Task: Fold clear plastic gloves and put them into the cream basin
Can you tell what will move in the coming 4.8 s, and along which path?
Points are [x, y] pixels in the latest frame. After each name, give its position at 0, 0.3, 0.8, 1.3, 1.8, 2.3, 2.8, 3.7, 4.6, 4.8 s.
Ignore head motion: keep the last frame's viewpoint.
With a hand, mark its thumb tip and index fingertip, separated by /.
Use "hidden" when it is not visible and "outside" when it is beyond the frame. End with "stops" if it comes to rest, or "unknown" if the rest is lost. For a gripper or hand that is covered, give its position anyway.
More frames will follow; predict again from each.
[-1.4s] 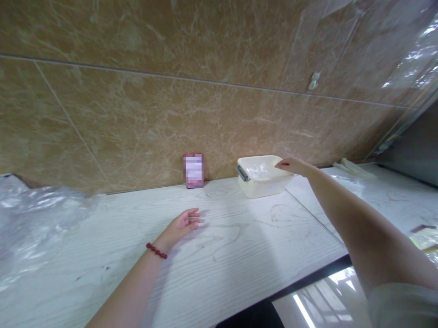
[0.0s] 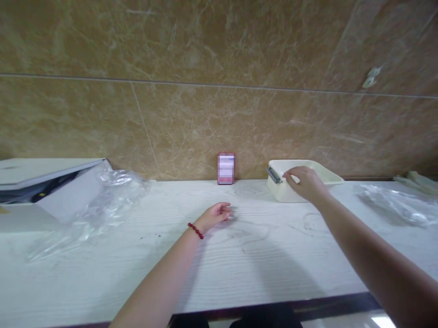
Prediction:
clear plastic glove: hidden hidden hidden hidden hidden hidden [135, 183] [137, 191] [172, 190] [214, 201]
left hand: [230, 215]/[231, 206] [230, 215]/[231, 208] [228, 213]/[231, 206] [204, 201]/[204, 194] [139, 204]/[131, 194] [133, 199]/[113, 193] [134, 196]/[129, 192] [127, 183]/[122, 185] [181, 185]/[174, 191] [218, 203]/[209, 206]
right hand: [285, 176]/[283, 179] [230, 197]/[226, 198] [223, 201]/[219, 206] [222, 202]/[219, 205] [222, 202]/[219, 206] [222, 201]/[219, 205] [222, 201]/[219, 204] [223, 200]/[219, 204] [220, 203]/[217, 202] [219, 206]/[218, 198]

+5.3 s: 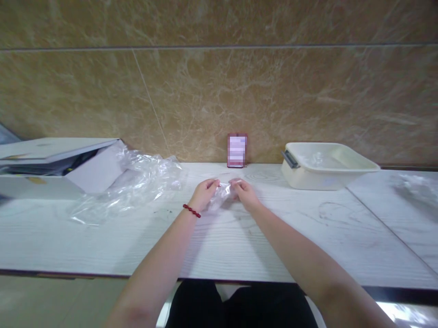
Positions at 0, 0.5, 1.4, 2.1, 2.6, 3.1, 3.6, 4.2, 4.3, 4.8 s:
clear plastic glove: [222, 194] [223, 192] [224, 197] [226, 196] [259, 209] [270, 206] [251, 208] [249, 137] [253, 146] [242, 203]
left hand: [220, 181]/[221, 187] [214, 179]/[215, 182] [204, 184]/[205, 187] [227, 188]/[219, 170] [237, 191]/[245, 175] unknown
right hand: [232, 182]/[230, 184] [238, 179]/[236, 180] [248, 175]/[244, 174] [240, 180]/[237, 177] [257, 174]/[251, 168] [265, 170]/[256, 164] [261, 172]/[256, 169] [264, 133]/[290, 98] [261, 145]/[283, 119] [249, 194]/[253, 180]

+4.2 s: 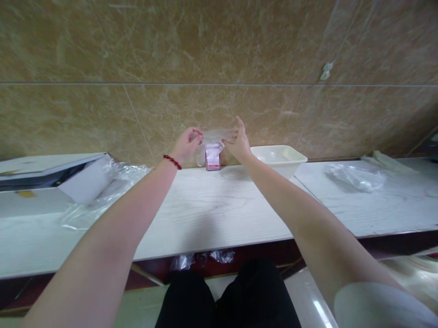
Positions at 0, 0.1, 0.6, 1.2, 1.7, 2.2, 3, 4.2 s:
clear plastic glove: [213, 144] [216, 150] [216, 194] [209, 191] [197, 178] [204, 167] [215, 187] [219, 190]
left hand: [202, 138]/[203, 136] [204, 150]/[205, 148] [205, 205]/[208, 205] [190, 189]/[191, 188] [190, 153]/[191, 152] [196, 147]/[197, 146] [203, 205]/[206, 204] unknown
right hand: [223, 141]/[236, 119] [223, 149]/[236, 131] [222, 188]/[225, 177] [222, 180]/[220, 179] [209, 165]/[213, 151] [219, 145]/[217, 146] unknown

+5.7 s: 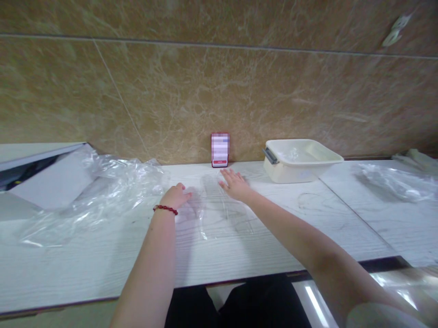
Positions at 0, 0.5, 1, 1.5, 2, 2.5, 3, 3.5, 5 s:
left hand: [191, 192]/[186, 188] [193, 194]/[192, 196] [192, 194]/[191, 190] [205, 195]/[203, 187] [212, 198]/[212, 187] [204, 208]/[203, 198] [205, 203]/[202, 200] [209, 211]/[207, 194] [208, 212]/[208, 199]
right hand: [222, 180]/[223, 169] [207, 212]/[206, 194] [206, 221]/[202, 201] [221, 198]/[217, 188] [218, 200]/[212, 188] [219, 196]/[215, 196] [224, 199]/[219, 201] [226, 199]/[220, 200] [228, 197]/[220, 199]

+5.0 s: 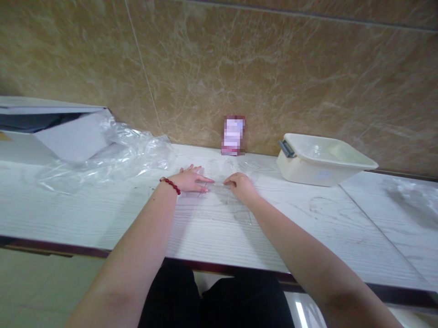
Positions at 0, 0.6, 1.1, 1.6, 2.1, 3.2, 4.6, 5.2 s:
clear plastic glove: [220, 189] [220, 186] [220, 185] [220, 184] [219, 184] [232, 182] [239, 183] [240, 186]
right hand: [233, 183]/[223, 183] [210, 201]/[212, 184] unknown

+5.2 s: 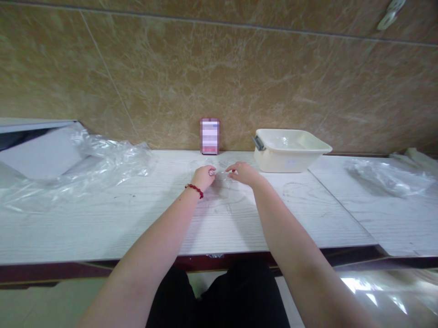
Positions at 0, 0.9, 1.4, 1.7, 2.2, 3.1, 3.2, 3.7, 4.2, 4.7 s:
clear plastic glove: [220, 182] [222, 185] [221, 184] [221, 183] [216, 180] [208, 184] [209, 185] [208, 186] [206, 192] [206, 198]
left hand: [215, 175]/[216, 170] [222, 187]/[223, 179] [221, 185]/[219, 181] [217, 183]/[216, 178] [194, 161]/[196, 155] [183, 217]/[188, 205] [183, 219]/[189, 207] [186, 213]/[188, 215] [184, 221]/[190, 217] [185, 228]/[197, 222]
right hand: [229, 175]/[226, 172] [229, 180]/[226, 174] [230, 181]/[226, 176] [231, 181]/[227, 176] [235, 164]/[231, 162] [234, 213]/[228, 209] [232, 219]/[227, 214] [228, 213]/[225, 212] [226, 224]/[215, 207] [226, 235]/[210, 226]

